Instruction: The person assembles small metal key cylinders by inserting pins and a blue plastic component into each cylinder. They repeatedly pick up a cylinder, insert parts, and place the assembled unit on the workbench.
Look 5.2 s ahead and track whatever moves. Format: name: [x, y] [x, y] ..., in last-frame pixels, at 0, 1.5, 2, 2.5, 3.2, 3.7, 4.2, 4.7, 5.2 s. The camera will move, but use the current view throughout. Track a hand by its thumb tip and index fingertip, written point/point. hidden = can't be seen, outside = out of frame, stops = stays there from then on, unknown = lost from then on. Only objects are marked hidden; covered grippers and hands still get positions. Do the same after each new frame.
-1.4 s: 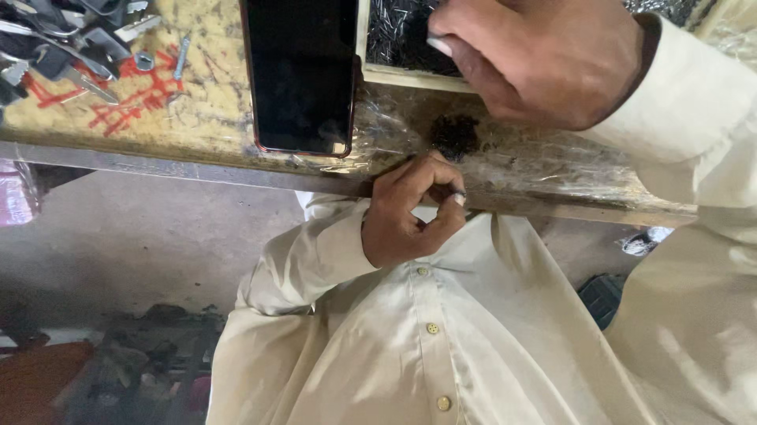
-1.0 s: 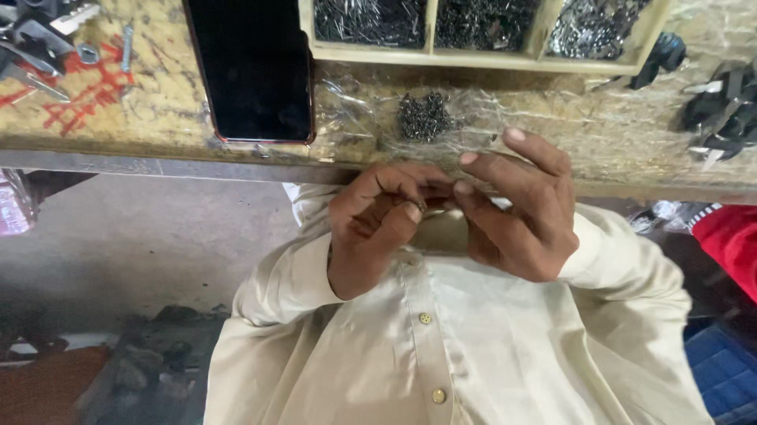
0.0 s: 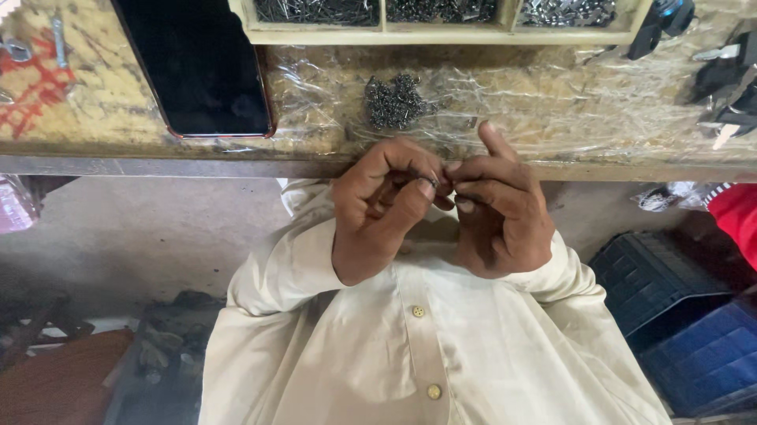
small metal cylinder core: [429, 182] [431, 177] [418, 204] [431, 225] hidden hidden hidden hidden hidden
hollow metal cylinder housing: hidden hidden [435, 167] [450, 213] [454, 202] [453, 176] [449, 183] [418, 166] hidden
blue plastic component: hidden hidden hidden hidden hidden hidden hidden [459, 168] [441, 190]
left hand: [423, 188]/[427, 178] [423, 179]/[428, 174] [410, 207]/[414, 198] [423, 224]/[426, 220] [448, 215]/[452, 192] [440, 184]/[451, 165] [437, 188]/[446, 179] [413, 176]/[415, 173] [418, 194]/[440, 162]
right hand: [466, 184]/[477, 181] [504, 12]/outside [455, 135]/[462, 132] [464, 216]/[467, 196] [481, 214]/[486, 195] unknown

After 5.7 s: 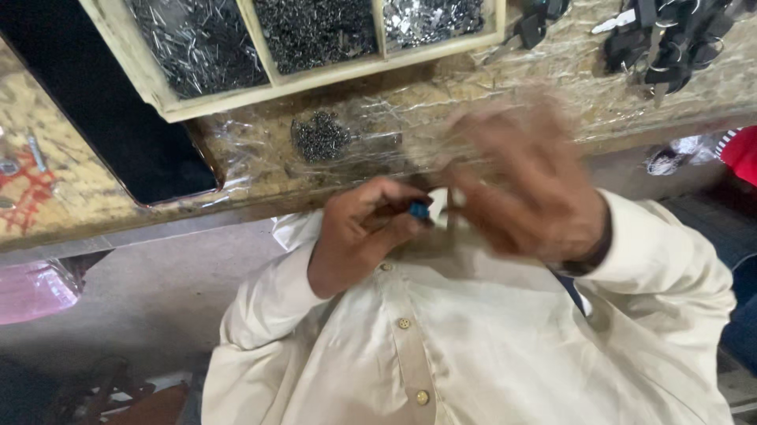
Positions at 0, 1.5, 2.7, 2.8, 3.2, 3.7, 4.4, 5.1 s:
small metal cylinder core: hidden hidden [367, 219] [373, 220] [370, 212] [399, 211] [392, 210] [387, 182]
tiny dark spring: [399, 139] hidden [393, 139] [394, 136] [402, 171] [412, 216] hidden hidden
left hand: [420, 226]/[427, 204] [383, 215]/[340, 148] [364, 224]/[350, 219] [370, 222]/[355, 217] [367, 219]/[371, 207] [393, 216]/[390, 210] [384, 206]/[379, 194] [384, 191]/[378, 180]
right hand: [461, 171]/[459, 151] outside [400, 143]/[401, 142] [400, 145]/[403, 145] [440, 170]/[442, 165] [423, 210]/[422, 204] [410, 199]/[403, 190] [308, 43]/[293, 32]

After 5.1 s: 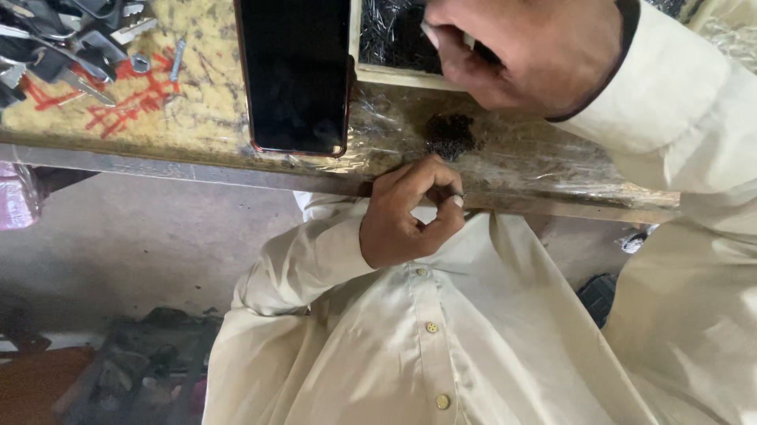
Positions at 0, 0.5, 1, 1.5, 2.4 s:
small metal cylinder core: [458, 196] [448, 217] [472, 231] stops
left hand: [451, 203]/[451, 193] [442, 220]/[448, 213] [465, 233]/[464, 228] stops
right hand: [454, 54]/[451, 41] [507, 218]/[513, 216] [484, 232]/[491, 232] [483, 278]/[492, 275] [484, 245]/[486, 245]

